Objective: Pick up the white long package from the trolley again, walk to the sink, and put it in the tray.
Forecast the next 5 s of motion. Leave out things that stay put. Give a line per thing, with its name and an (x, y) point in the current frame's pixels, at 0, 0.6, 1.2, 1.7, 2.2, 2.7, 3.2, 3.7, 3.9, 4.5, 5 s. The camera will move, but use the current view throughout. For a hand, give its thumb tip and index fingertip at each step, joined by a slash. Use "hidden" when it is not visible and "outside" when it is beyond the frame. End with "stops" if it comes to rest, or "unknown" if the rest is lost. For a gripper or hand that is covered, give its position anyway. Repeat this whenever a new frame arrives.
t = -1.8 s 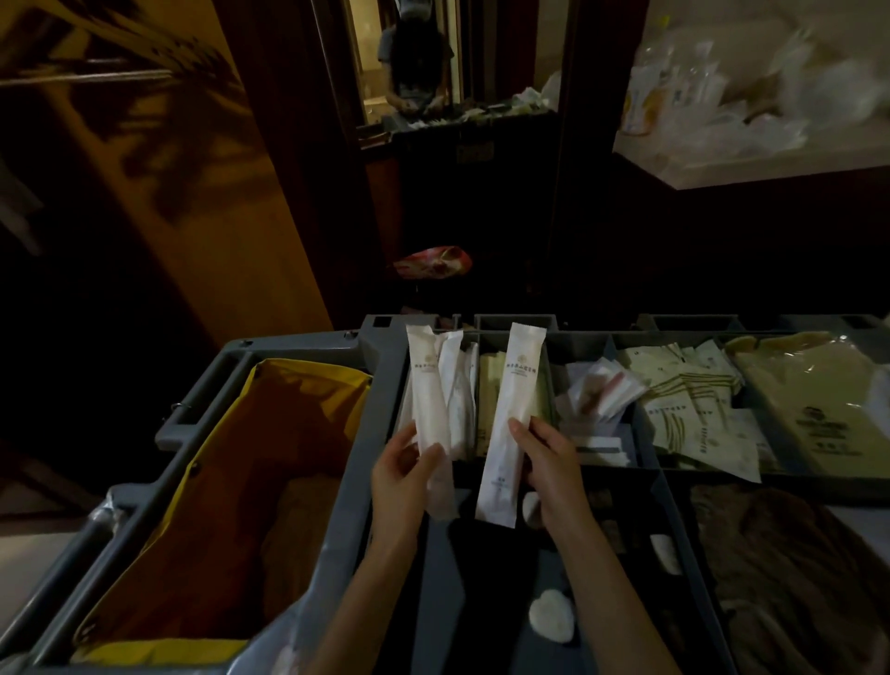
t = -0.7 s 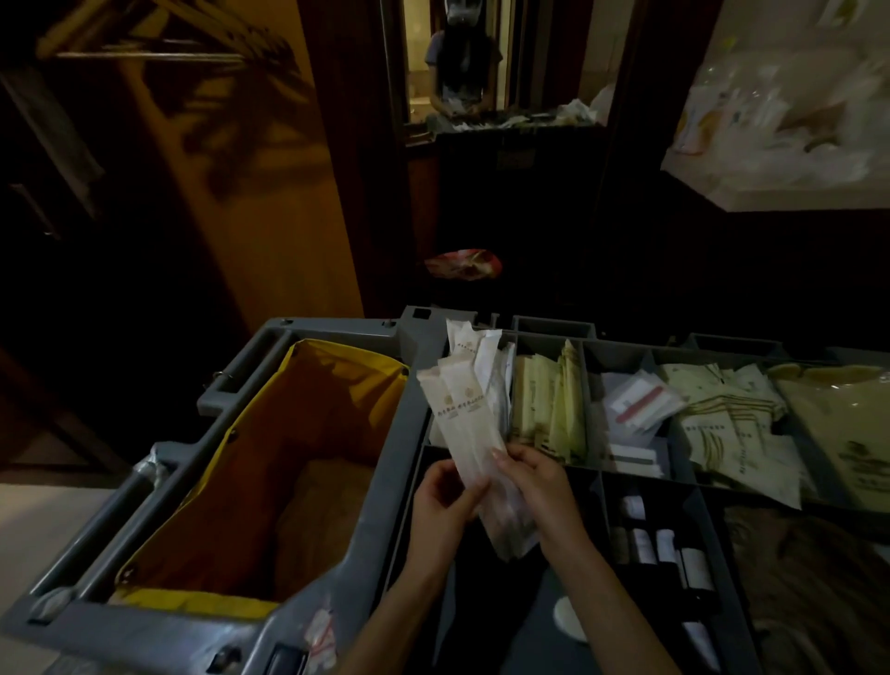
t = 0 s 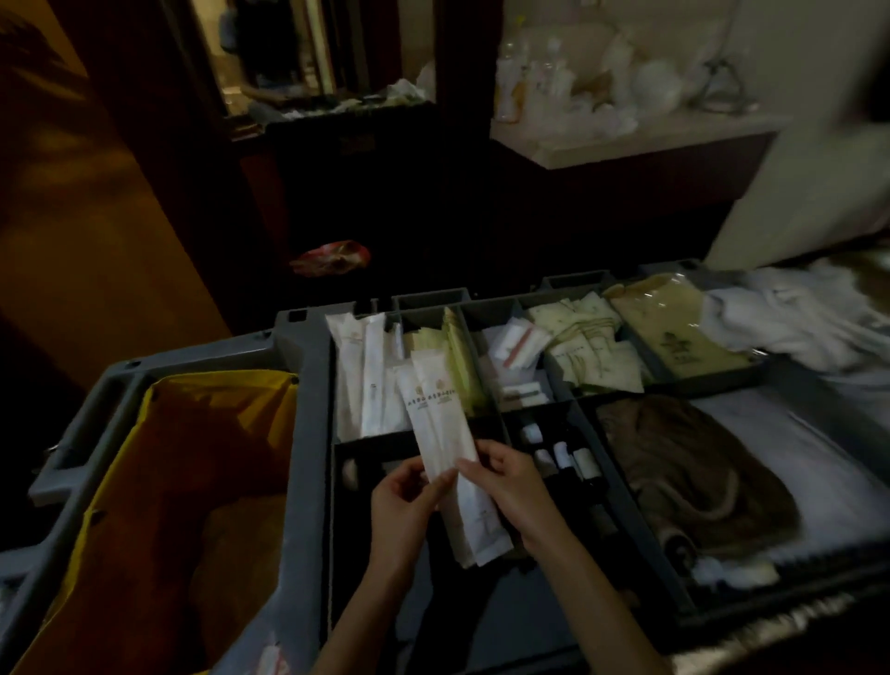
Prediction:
white long package: (431, 462) outside outside hidden hidden hidden hidden hidden hidden hidden hidden
white long package: (459, 455) outside outside hidden hidden hidden hidden hidden hidden hidden hidden
left hand: (451, 474)/(449, 463) outside outside unknown
right hand: (455, 460)/(452, 447) outside outside unknown

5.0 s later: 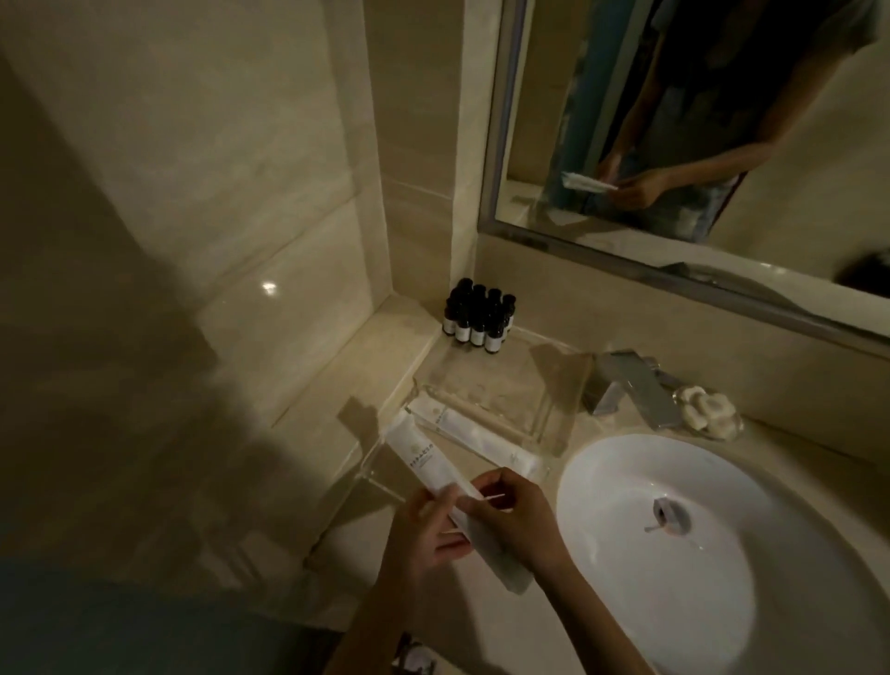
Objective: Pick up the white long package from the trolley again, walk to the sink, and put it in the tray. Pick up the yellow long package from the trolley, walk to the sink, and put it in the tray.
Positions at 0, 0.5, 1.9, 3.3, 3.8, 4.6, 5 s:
white long package: (449, 500) (458, 432) (469, 434) (480, 499) hidden hidden hidden
white long package: (455, 495) (462, 423) (472, 426) (483, 493) hidden hidden hidden
left hand: (457, 489)/(455, 486) (463, 442)/(463, 446) (461, 457)/(462, 435) outside outside unknown
right hand: (461, 497)/(472, 492) (483, 464)/(483, 440) (478, 499)/(487, 458) (391, 646)/(383, 632) outside unknown

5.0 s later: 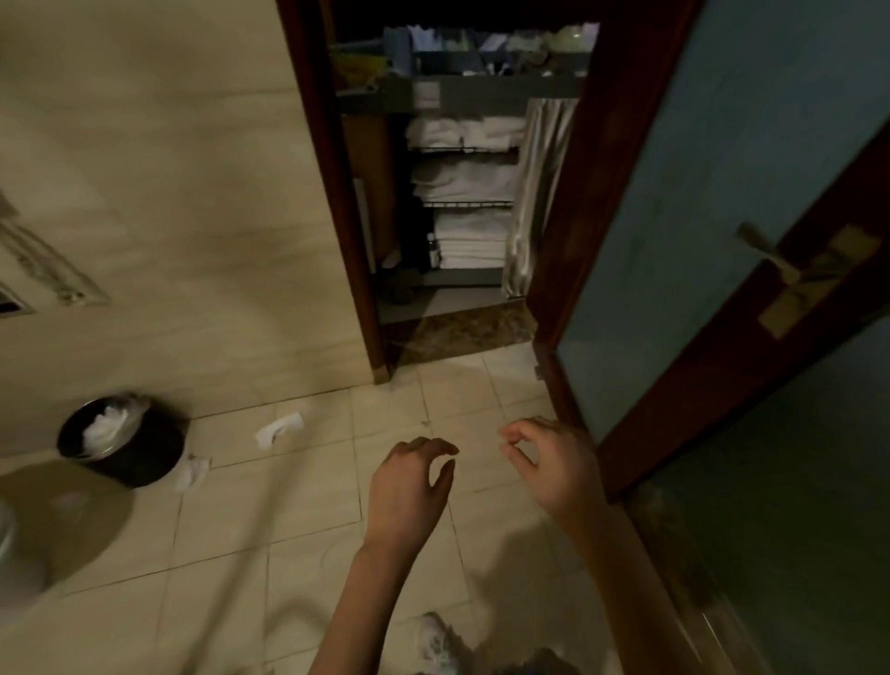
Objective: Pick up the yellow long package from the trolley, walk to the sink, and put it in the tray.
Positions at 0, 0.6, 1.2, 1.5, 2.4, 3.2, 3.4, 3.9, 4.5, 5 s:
left hand: (451, 458)/(459, 445) (409, 344)/(416, 334) (469, 215)/(472, 215) (463, 196)/(467, 194) (445, 91)/(449, 85) (434, 53)/(435, 50) (443, 59)/(446, 53) (449, 71)/(453, 63) (458, 37)/(460, 35) (468, 47)/(464, 53)
right hand: (504, 442)/(499, 431) (453, 346)/(450, 337) (500, 216)/(496, 213) (491, 198)/(491, 200) (455, 100)/(453, 98) (447, 58)/(445, 59) (456, 58)/(454, 58) (458, 58)/(456, 58) (471, 40)/(470, 38) (475, 44)/(474, 35)

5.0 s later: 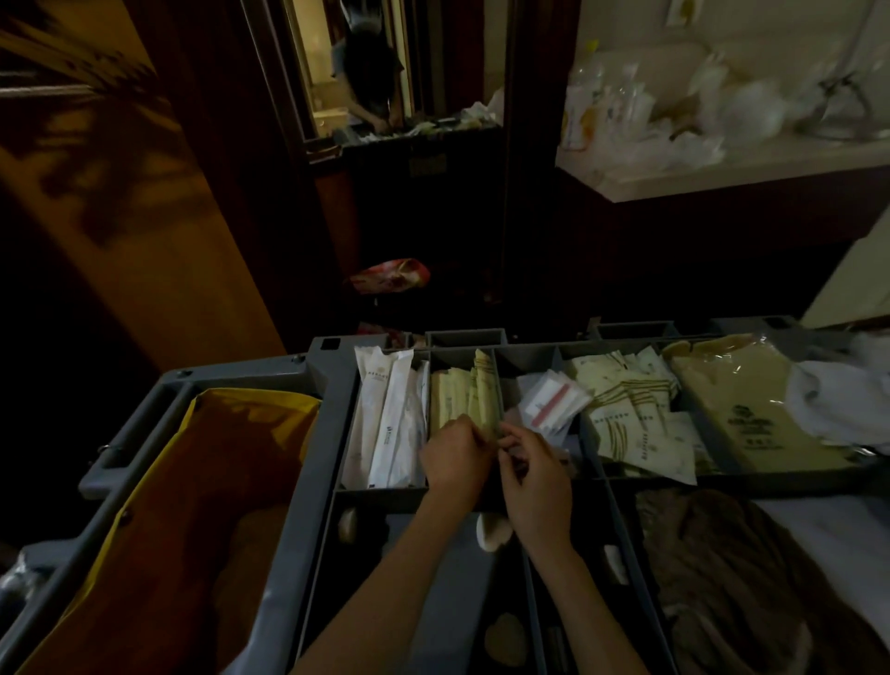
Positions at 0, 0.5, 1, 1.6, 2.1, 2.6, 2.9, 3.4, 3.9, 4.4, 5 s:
yellow long package: hidden hidden (475, 441) (491, 453) (473, 451) (449, 480) (435, 488) (419, 475) (423, 469) (495, 545) outside
yellow long package: hidden (480, 418) (486, 438) (502, 443) (512, 451) (494, 452) (492, 459) (479, 474) (477, 477) (560, 551) outside
left hand: (485, 431)/(475, 438) (468, 439)/(466, 453) (481, 475)/(477, 492) (502, 501)/(513, 486) (499, 490)/(479, 467) (446, 497)/(454, 500) (430, 490)/(441, 490) (425, 486)/(434, 482) (437, 493)/(443, 481) (454, 479)/(457, 465) outside
right hand: (502, 451)/(498, 426) (508, 442)/(509, 418) (498, 438)/(499, 422) (487, 454)/(507, 418) (496, 457)/(497, 429) (479, 457)/(471, 454) (481, 456)/(467, 457) (454, 498)/(459, 482) (452, 503)/(459, 477) (535, 573)/(538, 539) outside

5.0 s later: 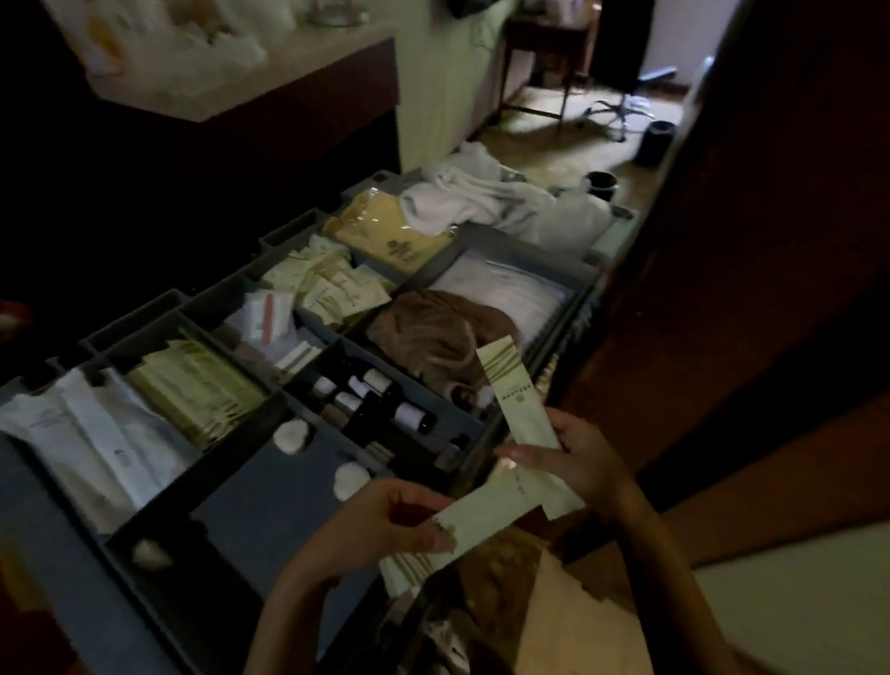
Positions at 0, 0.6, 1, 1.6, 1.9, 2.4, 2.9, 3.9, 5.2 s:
yellow long package: (462, 529) (643, 598) outside outside outside hidden hidden hidden hidden
yellow long package: (528, 426) (778, 589) outside outside hidden hidden hidden hidden hidden
left hand: (453, 532)/(466, 513) (643, 632)/(615, 595) outside outside outside unknown
right hand: (508, 451)/(506, 426) (777, 580)/(744, 569) outside outside unknown

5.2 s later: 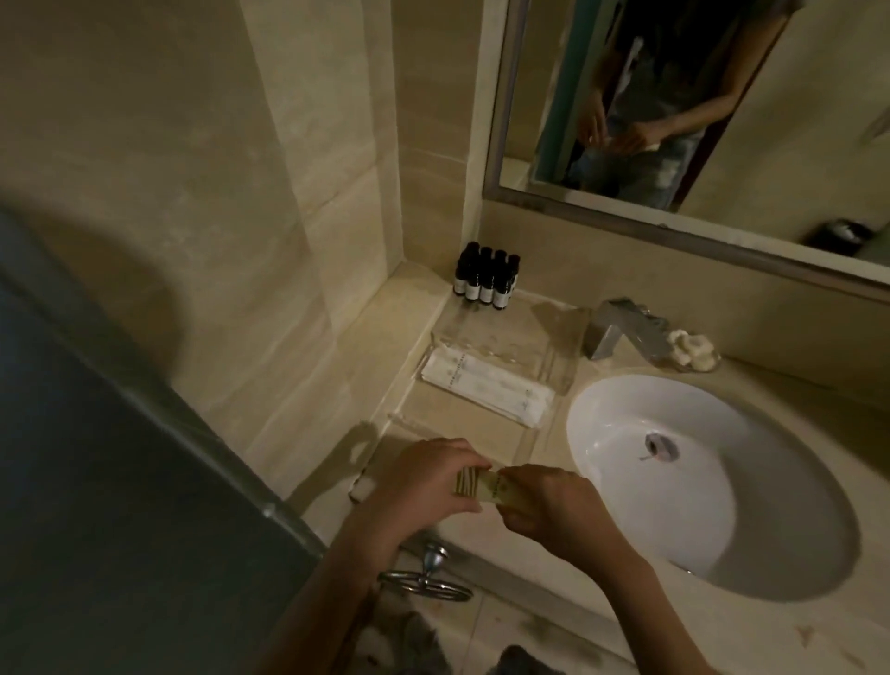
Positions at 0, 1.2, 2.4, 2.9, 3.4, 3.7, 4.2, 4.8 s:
yellow long package: (489, 490) (466, 436) stops
yellow long package: (494, 486) (470, 433) stops
left hand: (487, 502)/(494, 451) (450, 409)/(455, 399) (444, 417)/(450, 409) (442, 428)/(453, 413) (446, 424)/(455, 402) (443, 423)/(452, 398) (431, 425)/(439, 402) outside/(389, 651)
right hand: (497, 506)/(494, 481) (488, 447)/(480, 438) (480, 449)/(475, 444) (479, 447)/(476, 441) (479, 453)/(480, 440) (481, 445)/(476, 443) (485, 448)/(482, 439) (469, 608)/(461, 603)

